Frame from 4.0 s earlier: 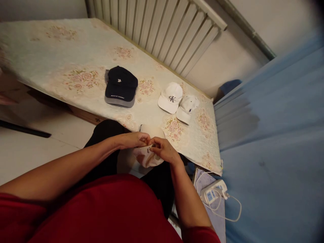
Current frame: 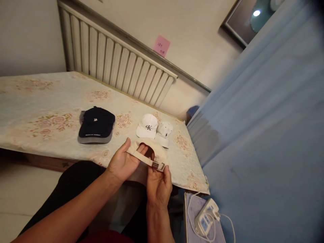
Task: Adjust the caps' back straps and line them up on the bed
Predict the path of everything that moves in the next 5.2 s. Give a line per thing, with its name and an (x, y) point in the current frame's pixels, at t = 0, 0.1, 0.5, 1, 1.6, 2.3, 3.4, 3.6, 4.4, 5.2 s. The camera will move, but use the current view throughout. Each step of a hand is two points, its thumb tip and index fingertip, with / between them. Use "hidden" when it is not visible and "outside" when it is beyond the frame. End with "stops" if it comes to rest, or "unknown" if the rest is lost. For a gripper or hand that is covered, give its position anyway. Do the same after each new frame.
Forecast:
beige baseball cap: (153, 150) (153, 151) (153, 159) (151, 158) (148, 157) (150, 133) stops
left hand: (131, 140)/(138, 138) (133, 143)/(137, 140) (134, 153)/(140, 147) (132, 154)/(138, 148) (130, 153)/(135, 147) (138, 132)/(144, 130) (142, 130)/(147, 130) (141, 130)/(146, 130) (138, 129)/(144, 129) (134, 127)/(143, 128)
right hand: (167, 164)/(166, 156) (167, 166)/(165, 158) (168, 174)/(166, 165) (165, 174)/(164, 166) (160, 169)/(160, 161) (161, 141)/(160, 137) (161, 132)/(159, 129) stops

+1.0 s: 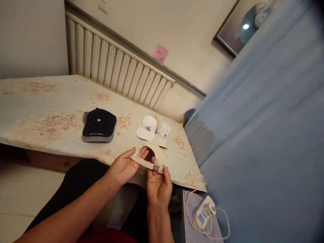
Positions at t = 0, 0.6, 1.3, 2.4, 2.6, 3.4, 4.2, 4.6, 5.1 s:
beige baseball cap: (153, 153) (150, 152) (151, 131) (150, 130) (150, 131) (150, 131) (149, 130) stops
left hand: (136, 149)/(141, 145) (134, 148)/(137, 144) (140, 131)/(146, 129) (143, 130)/(147, 131) (141, 130)/(146, 130) (139, 129)/(144, 130) (135, 127)/(143, 128) (140, 129)/(143, 128) (141, 131)/(145, 130)
right hand: (166, 166)/(164, 159) (161, 162)/(161, 156) (161, 138)/(160, 135) (161, 132)/(159, 129) (160, 132)/(158, 129) (159, 132)/(157, 129) (160, 133)/(158, 129) (157, 132)/(156, 129) (157, 132)/(156, 129)

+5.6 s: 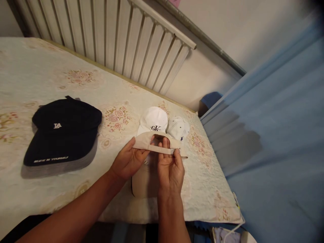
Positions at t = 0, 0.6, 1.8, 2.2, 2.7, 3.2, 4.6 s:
beige baseball cap: (156, 142) (156, 144) (167, 156) (158, 150) (155, 147) (153, 145) (158, 141)
left hand: (136, 138)/(147, 135) (146, 144)/(155, 136) (148, 148)/(163, 144) (142, 139)/(155, 130) (148, 142)/(157, 133) (149, 144)/(156, 133) (153, 149)/(154, 132)
right hand: (176, 148)/(173, 143) (180, 148)/(173, 142) (180, 158)/(177, 152) (185, 157)/(183, 146) (175, 152)/(172, 143) (178, 153)/(172, 140) (183, 153)/(188, 139)

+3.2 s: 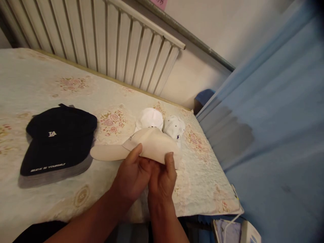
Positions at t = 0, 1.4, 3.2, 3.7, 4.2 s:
beige baseball cap: (147, 145) (152, 141) (153, 166) (148, 157) (145, 154)
left hand: (143, 144)/(150, 134) (146, 149)/(147, 133) (135, 143)/(149, 147) (130, 138)/(149, 142) (127, 136)/(147, 140)
right hand: (171, 150)/(166, 139) (175, 149)/(181, 137) (182, 147)/(173, 142) unknown

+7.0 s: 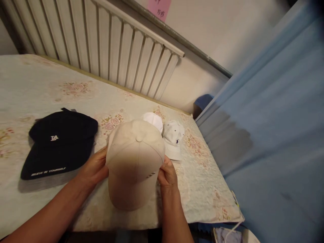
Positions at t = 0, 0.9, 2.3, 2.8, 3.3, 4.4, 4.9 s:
beige baseball cap: (135, 161) (138, 170) (139, 168) (130, 152) (122, 139) (203, 129) (193, 138)
left hand: (119, 148)/(125, 136) (119, 152)/(126, 138) (120, 154)/(125, 149) (107, 143)/(116, 138) (102, 137)/(109, 128) (124, 147)/(130, 146) (130, 153)/(134, 150)
right hand: (159, 161)/(156, 152) (164, 160)/(162, 152) (160, 156)/(160, 148) (156, 157)/(153, 152) (147, 165)/(146, 157) (206, 149)/(210, 147) (202, 149)/(200, 148)

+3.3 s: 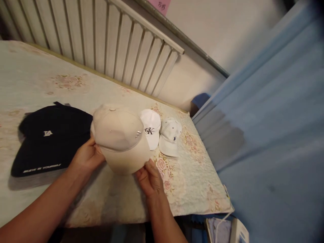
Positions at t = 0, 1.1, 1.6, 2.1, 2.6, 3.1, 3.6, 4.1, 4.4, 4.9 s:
beige baseball cap: (120, 136) (200, 128) (190, 136) (189, 141) (190, 142) (189, 146) stops
black LA baseball cap: (52, 138) (52, 138) (52, 138) (52, 138) (52, 138) (52, 138) (52, 138) (37, 140) (41, 139) (42, 141)
left hand: (99, 133)/(107, 125) (122, 144)/(128, 143) (128, 150)/(132, 147) (129, 151)/(132, 149) (130, 152)/(133, 150) (128, 153)/(130, 154) (122, 156)/(122, 157) (117, 152)/(120, 152) (120, 156)/(116, 156) unknown
right hand: (146, 162)/(145, 154) (202, 147)/(206, 145) (198, 147)/(196, 146) (197, 153)/(195, 152) (196, 155)/(194, 155) (190, 166)/(192, 167) (165, 165)/(166, 163) (36, 173)/(34, 157) (35, 179)/(34, 158) (37, 177)/(42, 155)

